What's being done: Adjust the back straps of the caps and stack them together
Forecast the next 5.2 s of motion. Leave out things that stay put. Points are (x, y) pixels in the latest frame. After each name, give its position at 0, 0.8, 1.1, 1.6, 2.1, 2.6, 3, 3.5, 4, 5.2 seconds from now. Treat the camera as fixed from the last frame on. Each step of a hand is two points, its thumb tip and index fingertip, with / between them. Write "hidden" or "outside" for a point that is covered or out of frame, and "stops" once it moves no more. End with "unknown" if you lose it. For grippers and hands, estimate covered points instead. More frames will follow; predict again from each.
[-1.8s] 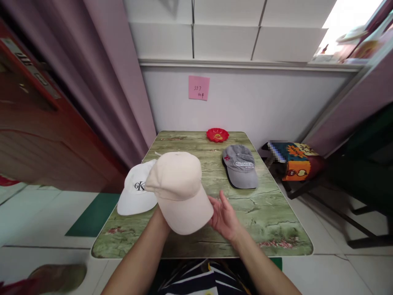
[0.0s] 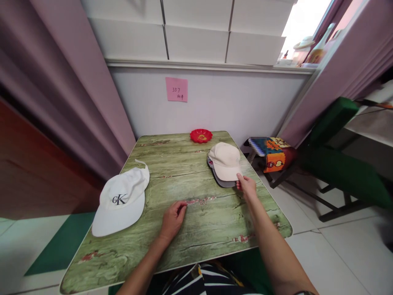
white cap with CK logo: (121, 201) (121, 201) (121, 201) (123, 202) (125, 196) (183, 188) (186, 198) (183, 207) (189, 217) (188, 218)
left hand: (185, 207)/(188, 207) (185, 208)/(188, 208) (186, 209)/(188, 209) (110, 191)/(97, 199) (106, 179)/(105, 184) (162, 183)/(162, 183) (167, 202)/(170, 198) (179, 210)/(177, 211) (192, 215)/(193, 211) (194, 215)/(191, 209)
right hand: (237, 173)/(240, 176) (217, 183)/(218, 171) (219, 180)/(219, 170) (209, 193)/(209, 189) (209, 193)/(209, 190) (210, 195)/(212, 181) (205, 204)/(211, 183) (206, 226)/(202, 226) (203, 207)/(200, 213) unknown

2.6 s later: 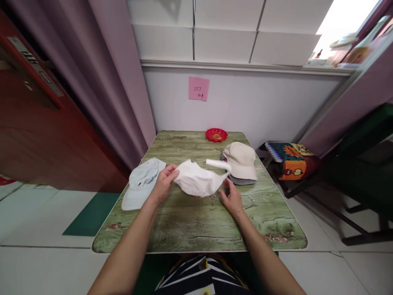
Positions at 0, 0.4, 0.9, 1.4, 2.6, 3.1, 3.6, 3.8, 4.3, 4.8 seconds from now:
white cap with CK logo: (198, 179) (199, 189) (197, 195) (203, 203) (202, 204) (202, 205) (202, 211) (202, 211) (205, 212) (208, 210)
left hand: (180, 172)/(179, 172) (182, 190)/(184, 187) (193, 198)/(191, 199) (205, 202)/(206, 200) (207, 204)/(205, 198) (199, 200)/(198, 195) (194, 206)/(193, 197) (197, 206)/(197, 197) (201, 206)/(199, 196) (205, 206)/(203, 195)
right hand: (221, 191)/(224, 178) (216, 198)/(224, 178) (217, 216)/(213, 216) (217, 196)/(212, 203) unknown

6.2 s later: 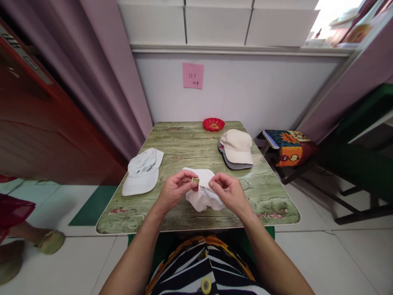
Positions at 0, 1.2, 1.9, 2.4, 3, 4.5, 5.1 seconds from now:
white cap with CK logo: (203, 189) (204, 191) (204, 190) (203, 189) (201, 182) (199, 163) (198, 167)
left hand: (198, 185)/(197, 179) (207, 192)/(204, 184) (207, 192)/(204, 186) (206, 190)/(205, 187) (199, 176)/(197, 180) (198, 164)/(196, 164) (193, 164)/(194, 166)
right hand: (208, 183)/(210, 187) (208, 185)/(209, 189) (207, 185)/(208, 189) (205, 188)/(205, 189) (210, 180)/(209, 182) (198, 163)/(196, 165) (203, 162)/(204, 168)

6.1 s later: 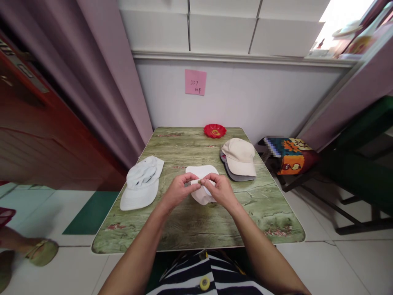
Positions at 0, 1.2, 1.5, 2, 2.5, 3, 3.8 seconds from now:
white cap with CK logo: (202, 184) (202, 185) (202, 185) (202, 186) (201, 189) (204, 190) (203, 191)
left hand: (202, 185)/(201, 183) (201, 185)/(200, 183) (200, 185)/(199, 184) (194, 186)/(191, 185) (199, 185)/(196, 189) (202, 191)/(199, 192) (200, 190)/(197, 196)
right hand: (202, 181)/(202, 184) (200, 183)/(201, 186) (202, 183)/(202, 187) (209, 178)/(214, 186) (209, 177)/(219, 187) (216, 175)/(223, 185) (212, 185)/(220, 195)

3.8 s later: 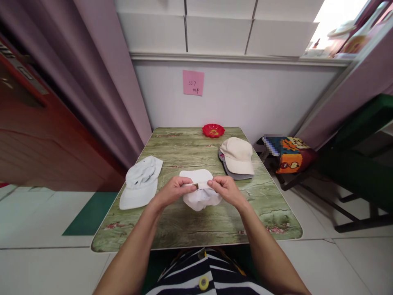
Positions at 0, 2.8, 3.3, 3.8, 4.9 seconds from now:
white cap with CK logo: (200, 189) (179, 187) (177, 194) (207, 192) (199, 188)
right hand: (209, 183)/(217, 193) (201, 190)/(198, 191) (206, 194)/(200, 195) (215, 199)/(212, 195) (219, 196)/(215, 190)

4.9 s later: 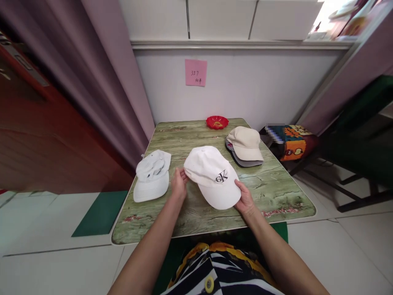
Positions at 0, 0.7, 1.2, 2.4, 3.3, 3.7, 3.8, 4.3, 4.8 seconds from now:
white cap with CK logo: (212, 176) (246, 140) (246, 142) (250, 141) stops
pale blue-white baseball cap: (152, 175) (152, 175) (152, 175) (161, 174) (213, 182) (209, 182) (209, 183) (208, 181) (205, 179)
left hand: (178, 168)/(186, 168) (193, 174)/(193, 174) (194, 175)/(195, 175) (160, 171)/(154, 168) (194, 172)/(197, 169) (189, 179)/(192, 172) (202, 184)/(203, 179) (211, 194)/(211, 192) (201, 183)/(198, 180)
right hand: (234, 181)/(228, 177) (259, 142)/(260, 141) (262, 152)/(266, 152) (230, 173)/(228, 176) (233, 172)/(236, 161) (231, 173)/(229, 169) (232, 174)/(230, 171) (237, 208)/(225, 196) (226, 193)/(222, 195)

